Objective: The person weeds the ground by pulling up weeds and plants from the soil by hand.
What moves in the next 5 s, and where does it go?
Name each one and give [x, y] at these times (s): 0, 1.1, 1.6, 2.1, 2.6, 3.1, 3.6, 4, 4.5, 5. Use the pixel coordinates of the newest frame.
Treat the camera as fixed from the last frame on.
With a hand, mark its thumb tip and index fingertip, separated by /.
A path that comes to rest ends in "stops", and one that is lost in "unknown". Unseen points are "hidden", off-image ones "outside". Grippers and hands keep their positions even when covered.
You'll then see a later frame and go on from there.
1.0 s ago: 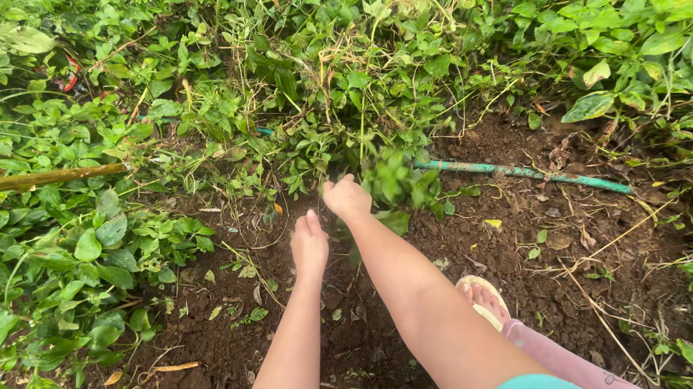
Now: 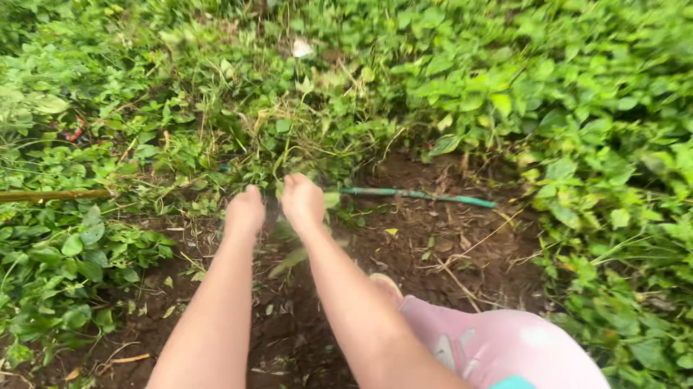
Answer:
leafy weed bunch: [305, 216] [236, 50] [308, 146] [308, 146] hidden hidden hidden hidden hidden hidden
leafy weed with soil-covered roots: hidden [309, 244] [309, 244] [309, 244] [326, 231] [316, 245] [310, 234] [312, 231] [317, 239] [241, 198]
left hand: [250, 188]/[257, 206] [133, 116]/[126, 103] [272, 176]/[263, 171] [291, 195]/[285, 191] [287, 219]/[284, 214] [291, 221]/[289, 223] [288, 216]/[289, 223] [289, 215]/[296, 225] [278, 214]/[281, 229] [200, 227]/[213, 234]
right hand: [287, 179]/[287, 181] [176, 7]/outside [310, 110]/[320, 82] [330, 156]/[333, 146] [319, 201]/[316, 192] [314, 209]/[319, 204] [301, 214]/[308, 224] [308, 215]/[311, 223] [309, 226]/[312, 234] [260, 218]/[264, 221]

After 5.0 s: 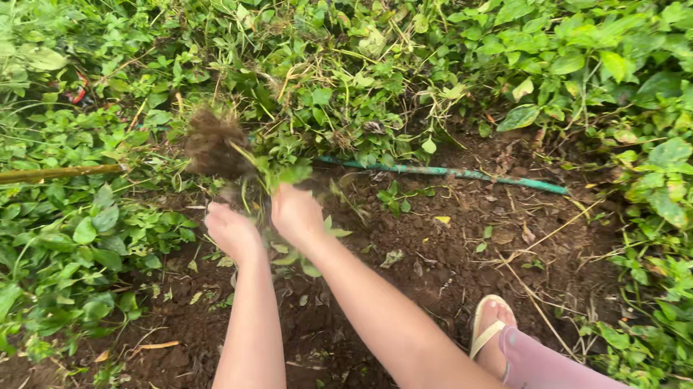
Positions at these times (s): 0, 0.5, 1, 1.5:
leafy weed with soil-covered roots: [260, 171] [267, 179] [298, 207] hidden
left hand: [214, 206]/[229, 212] [236, 226]/[249, 232] [254, 216]/[261, 222] [270, 195]/[304, 188]
right hand: [283, 196]/[286, 200] [289, 209]/[292, 214] [309, 210]/[313, 214] [376, 201]/[396, 187]

